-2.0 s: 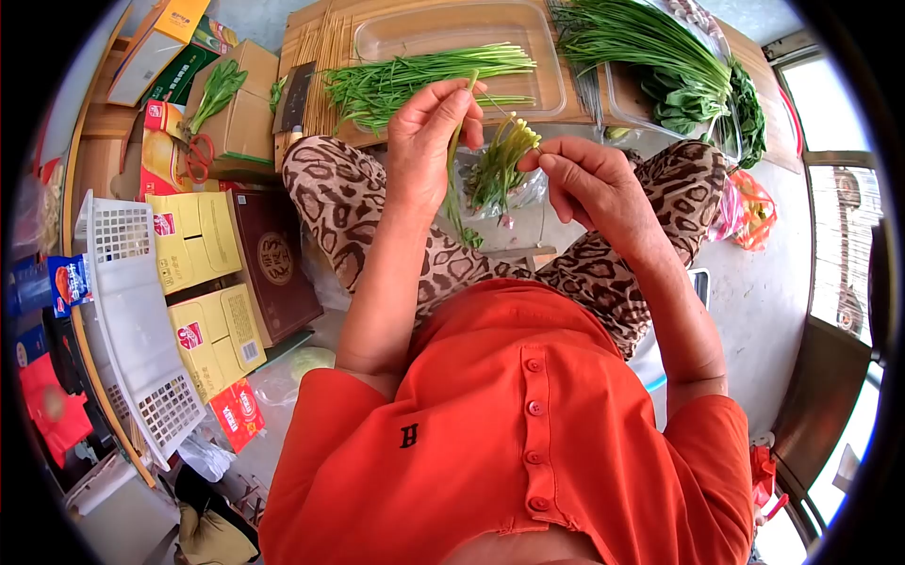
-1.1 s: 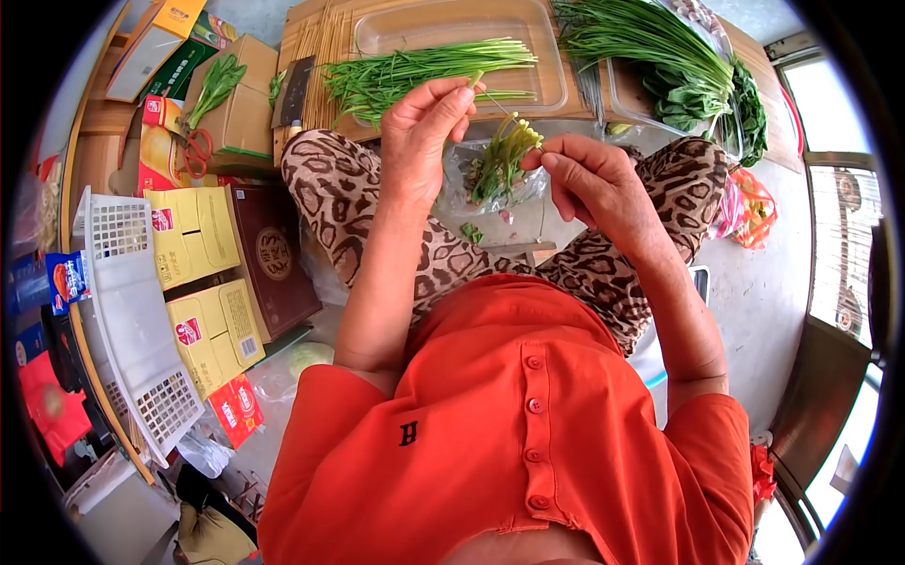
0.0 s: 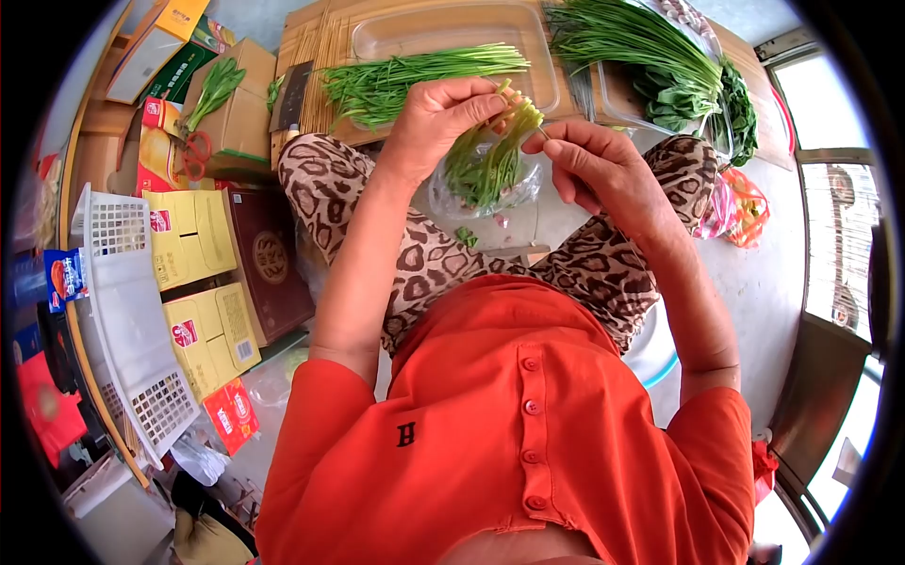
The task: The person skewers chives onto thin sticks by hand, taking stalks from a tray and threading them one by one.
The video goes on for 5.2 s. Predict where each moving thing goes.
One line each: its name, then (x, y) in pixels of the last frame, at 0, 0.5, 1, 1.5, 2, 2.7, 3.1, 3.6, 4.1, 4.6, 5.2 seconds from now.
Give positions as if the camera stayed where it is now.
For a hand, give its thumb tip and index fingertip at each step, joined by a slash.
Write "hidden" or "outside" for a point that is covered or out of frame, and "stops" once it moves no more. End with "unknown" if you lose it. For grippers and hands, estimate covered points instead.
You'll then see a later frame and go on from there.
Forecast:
thin skewer with threaded chives: (512, 124) (520, 139) (528, 146) (540, 144) (608, 125) (604, 123) (604, 121) (600, 123) (591, 125) (579, 135) (537, 147)
small handful of chive stalks: hidden hidden hidden hidden hidden hidden hidden hidden (448, 65) (377, 8) (445, 172)
left hand: (502, 103)/(515, 97) (518, 127)/(528, 121) (538, 135)/(538, 144) (547, 138)/(548, 140) (507, 95)/(506, 87) (511, 71)/(512, 67) (506, 89)/(504, 82) (496, 100)/(495, 93) (494, 57)/(488, 53) outside (434, 87)/(448, 87)
right hand: (553, 140)/(529, 152) (560, 155)/(544, 164) (569, 156)/(560, 163) (574, 150)/(569, 153) (621, 138)/(612, 147) (622, 136)/(612, 143) (621, 134)/(611, 142) (617, 135)/(606, 142) (609, 132)/(600, 141) (603, 140)/(592, 147) (579, 166)/(566, 179)

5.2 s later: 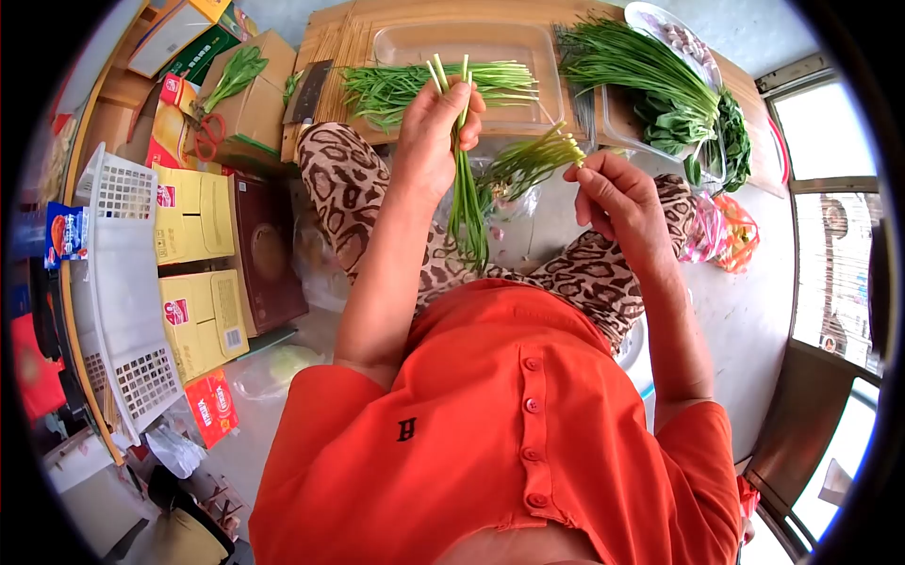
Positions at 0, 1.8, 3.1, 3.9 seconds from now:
thin skewer with threaded chives: (549, 150) (523, 152) (528, 161) (531, 158)
left hand: (461, 89)/(473, 91) (480, 103)/(488, 97) (490, 116)/(495, 115) (467, 97)/(486, 97)
right hand: (585, 169)/(572, 180) (555, 171)/(549, 183) (563, 180)/(557, 188) (563, 175)/(561, 184)

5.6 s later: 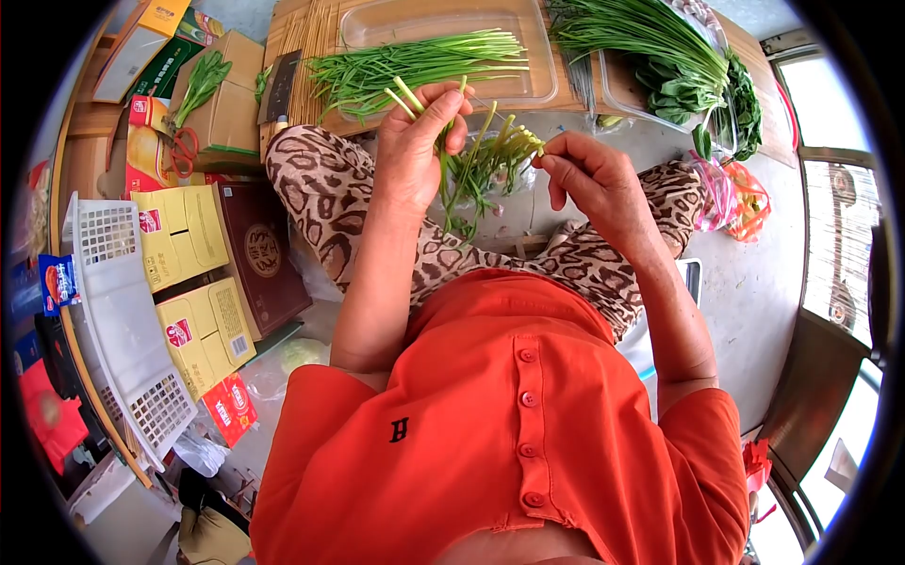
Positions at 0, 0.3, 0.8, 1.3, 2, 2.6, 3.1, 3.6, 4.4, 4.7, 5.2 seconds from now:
thin skewer with threaded chives: (508, 147) (508, 147) (510, 149) (504, 144) (522, 133) (508, 137) stops
left hand: (453, 95)/(465, 94) (454, 99)/(464, 96) (457, 107)/(464, 100) (481, 121)/(487, 120) (451, 82)/(472, 82) (455, 86)/(473, 84) (453, 88)/(470, 84) (451, 91)/(468, 87) stops

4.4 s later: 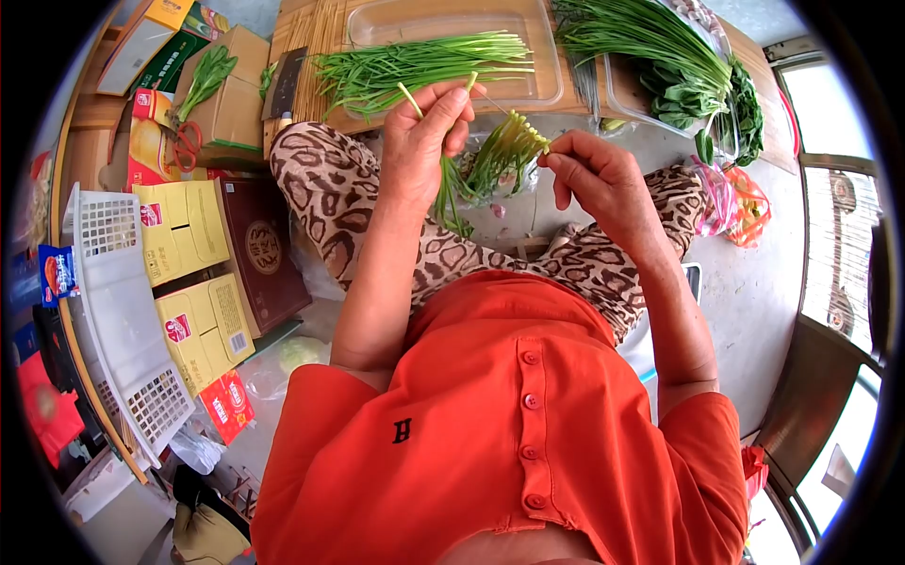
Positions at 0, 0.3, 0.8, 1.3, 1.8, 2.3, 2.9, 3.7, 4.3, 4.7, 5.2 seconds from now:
small handful of chive stalks: (447, 165) (447, 167) (445, 168) (440, 167) (444, 131) (455, 144) hidden hidden hidden (450, 160) (449, 161)
left hand: (461, 91)/(479, 91) (462, 95)/(478, 93) (461, 94)/(477, 92) (464, 100)/(477, 93) (482, 101)/(497, 99) (421, 68)/(475, 61) (467, 92)/(470, 89) (458, 91)/(464, 84) (467, 100)/(463, 88) (452, 87)/(466, 86) (452, 89)/(466, 89)

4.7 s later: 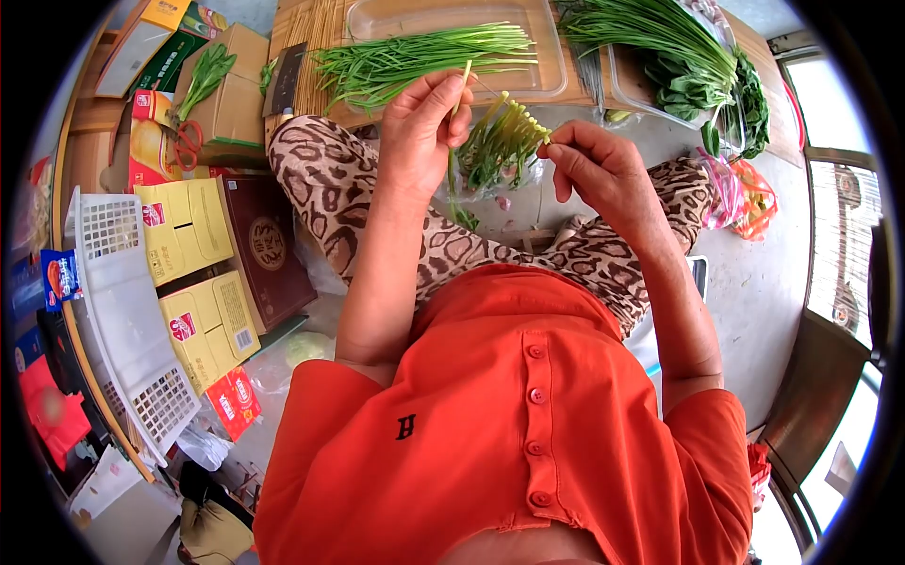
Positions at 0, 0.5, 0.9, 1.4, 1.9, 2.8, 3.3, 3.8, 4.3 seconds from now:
thin skewer with threaded chives: (509, 127) (508, 128) (508, 130) (508, 134) (517, 141) (585, 141) (616, 145) (613, 124) (549, 88)
small handful of chive stalks: (452, 153) (451, 154) (449, 154) (433, 158) (435, 151) hidden hidden hidden hidden
small handful of chive stalks: hidden hidden hidden hidden hidden hidden (480, 63) (498, 9) (459, 126)
left hand: (453, 79)/(468, 78) (453, 81)/(468, 80) (456, 82)/(469, 79) (456, 89)/(468, 86) (467, 94)/(479, 91) (500, 58)/(502, 52) (507, 67)/(511, 58) (519, 4)/(514, 1) (460, 36)/(469, 34)
right hand: (554, 150)/(550, 162) (553, 151)/(549, 163) (554, 153)/(550, 165) (555, 156)/(555, 170) (562, 156)/(550, 168) (617, 163)/(603, 171) (641, 172)/(628, 178) (643, 148)/(628, 155) (599, 118)/(581, 131)

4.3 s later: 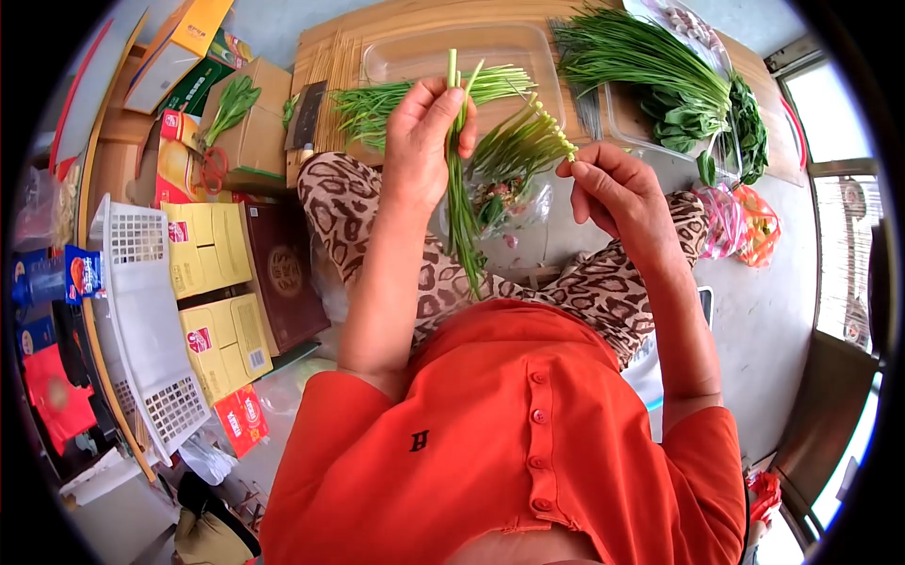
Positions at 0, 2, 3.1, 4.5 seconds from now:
thin skewer with threaded chives: (534, 136) (507, 166) (508, 176) (510, 166)
small handful of chive stalks: (457, 172) (466, 199) (455, 204) (467, 207)
left hand: (457, 91)/(465, 88) (460, 120)/(467, 119) (464, 133)/(471, 126) (468, 130)/(488, 129)
right hand: (579, 161)/(564, 173) (546, 185)/(537, 199) (550, 195)/(543, 210) (549, 178)/(535, 191)

